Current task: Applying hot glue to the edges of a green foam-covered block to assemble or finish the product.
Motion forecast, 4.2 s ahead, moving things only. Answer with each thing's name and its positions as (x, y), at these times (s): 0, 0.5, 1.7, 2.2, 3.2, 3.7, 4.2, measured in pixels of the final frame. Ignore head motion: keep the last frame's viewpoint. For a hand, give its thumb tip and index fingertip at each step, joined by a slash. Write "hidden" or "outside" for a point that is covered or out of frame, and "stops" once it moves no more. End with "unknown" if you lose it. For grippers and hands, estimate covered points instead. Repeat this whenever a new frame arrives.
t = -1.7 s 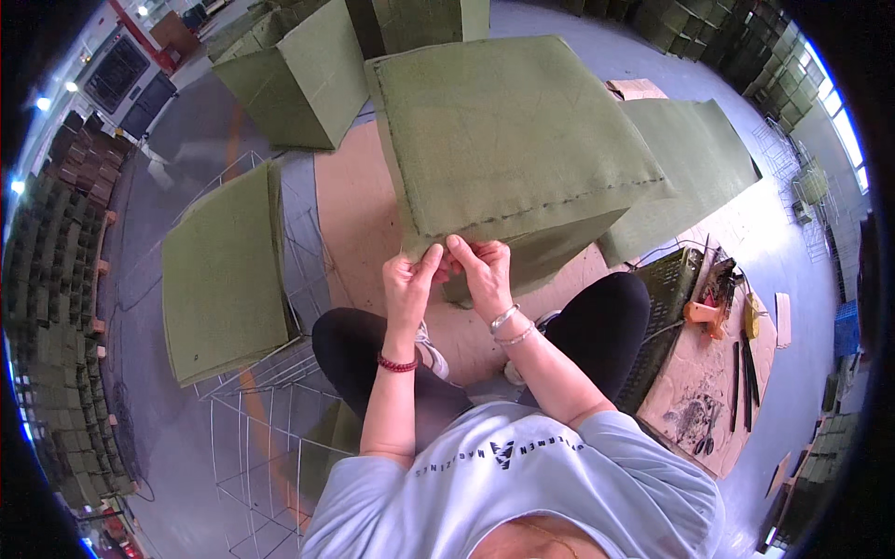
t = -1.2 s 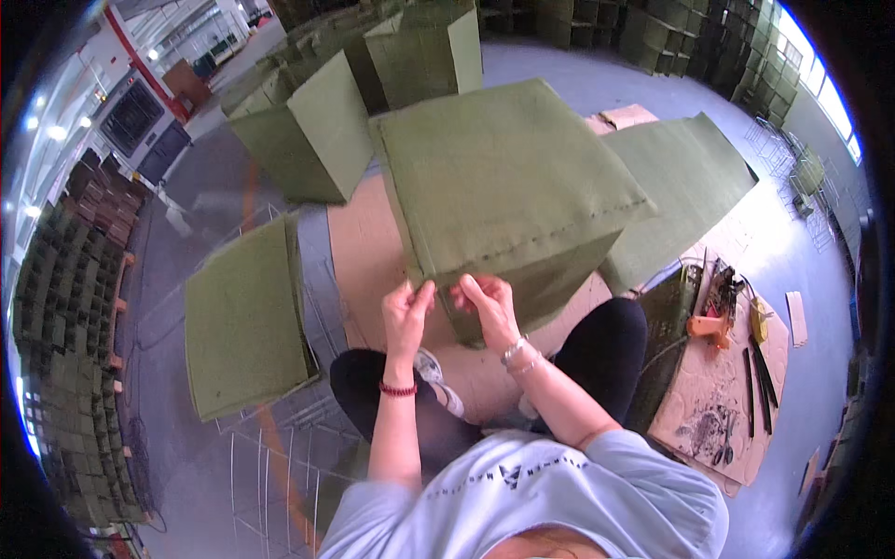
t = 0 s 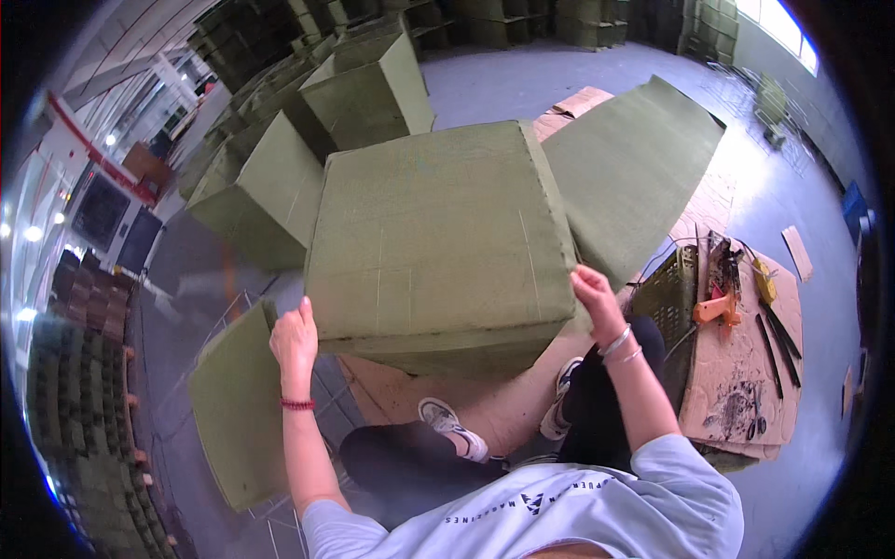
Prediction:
left hand: (304, 295)/(299, 319) (307, 238)/(303, 246) (327, 158)/(324, 162) (320, 163)/(325, 180) (302, 233)/(305, 239) (295, 287)/(301, 284) (309, 291)/(314, 291)
right hand: (568, 276)/(566, 285) (549, 217)/(533, 227) (517, 123)/(513, 145) (507, 127)/(505, 146) (536, 184)/(525, 204) (568, 217)/(558, 244) (538, 207)/(561, 180)

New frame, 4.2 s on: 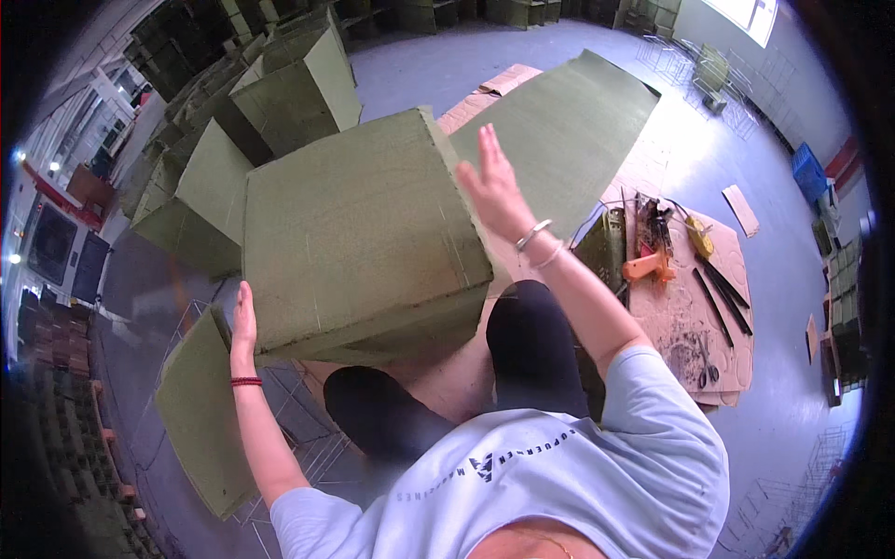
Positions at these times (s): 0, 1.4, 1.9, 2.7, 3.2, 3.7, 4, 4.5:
green fabric-covered box: (364, 238) (358, 245) (361, 241) (355, 247) (355, 239) (371, 249) (367, 258) (369, 235)
left hand: (253, 288)/(259, 287) (255, 304)/(256, 306) (250, 297)/(256, 298) (240, 294)/(251, 292) (273, 236)/(257, 219) (292, 153)/(288, 171) (250, 178)/(250, 199) (260, 288)/(243, 283)
right hand: (451, 185)/(475, 158) (420, 94)/(441, 107) (447, 158)/(457, 164) (482, 222)/(481, 201) (378, 143)/(380, 125) (328, 139)/(348, 140) (347, 131)/(365, 130) (456, 172)/(462, 170)

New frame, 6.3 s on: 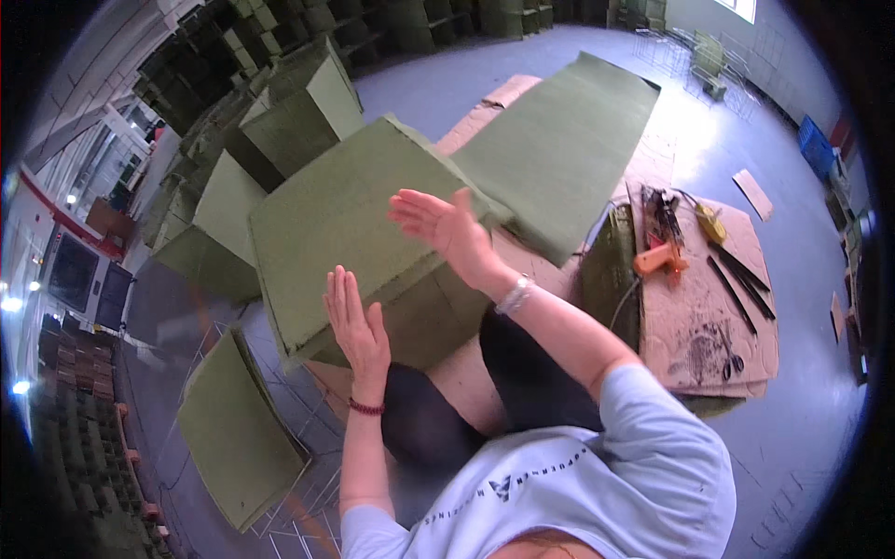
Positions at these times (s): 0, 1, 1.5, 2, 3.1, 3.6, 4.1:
left hand: (382, 297)/(348, 270) (333, 263)/(372, 214) (467, 268)/(409, 208) (554, 323)/(541, 277) (546, 361)/(556, 345) (544, 328)/(550, 303) (545, 334)/(554, 302)
right hand: (439, 211)/(402, 197) (456, 204)/(374, 207) (437, 211)/(387, 206) (548, 186)/(506, 163) (545, 338)/(544, 330) (593, 290)/(595, 285) (565, 311)/(563, 306)

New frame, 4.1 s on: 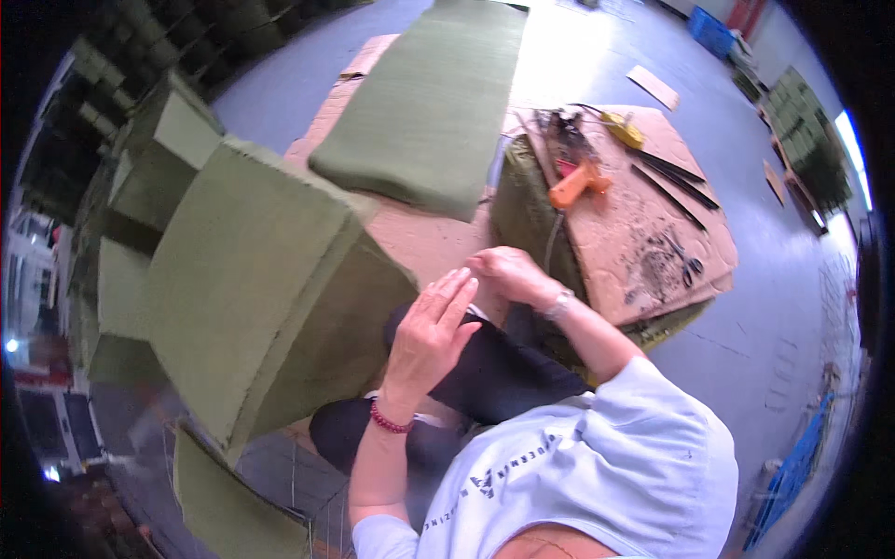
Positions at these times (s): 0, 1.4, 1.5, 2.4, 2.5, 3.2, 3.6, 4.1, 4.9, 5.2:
orange hot glue gun: (576, 173) (572, 163) (571, 169) (532, 120) (489, 130) (318, 142) (257, 121) (244, 117) (518, 163) (568, 151)
left hand: (467, 325)/(464, 288) (323, 284)/(287, 272) (325, 284)/(289, 273) (343, 274)/(308, 257) (344, 275)/(309, 257) (347, 278)/(315, 260) (356, 279)/(326, 263) (353, 283)/(326, 266) (334, 279)/(307, 259) (331, 281)/(305, 262)
right hand: (483, 278)/(479, 273) (544, 169)/(563, 170) (554, 176)/(576, 185) (542, 171)/(547, 148) (522, 175)/(522, 146) (401, 163)/(399, 147) (326, 133)/(329, 121) (297, 130)/(302, 117) (495, 185)/(498, 192) (534, 159)/(533, 174)

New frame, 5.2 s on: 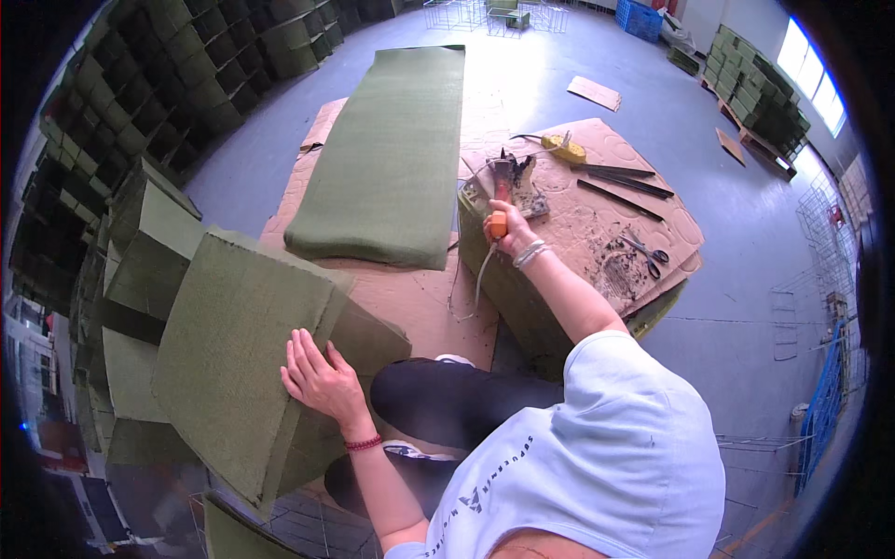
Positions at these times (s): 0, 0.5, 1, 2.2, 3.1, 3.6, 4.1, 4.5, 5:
green fabric-covered box: (266, 361) (266, 361) (266, 361) (254, 367) (261, 349) (261, 348) (273, 339) (273, 343) (263, 352)
orange hot glue gun: (501, 196) (516, 209) stops
left hand: (327, 344)/(301, 331) (318, 349)/(292, 338) (348, 339)/(315, 327) (244, 454)/(218, 461) (231, 443)/(211, 462) (216, 443)/(205, 459) (170, 373)/(161, 394) (162, 370)/(147, 373) (213, 423)/(190, 434)
right hand: (490, 199)/(491, 213) (514, 204)/(520, 214) (539, 193)/(544, 183) (298, 291)/(287, 239) (245, 239)/(257, 217) (228, 229)/(242, 223) (220, 233)/(236, 225) (217, 228)/(239, 218) (270, 267)/(277, 228)

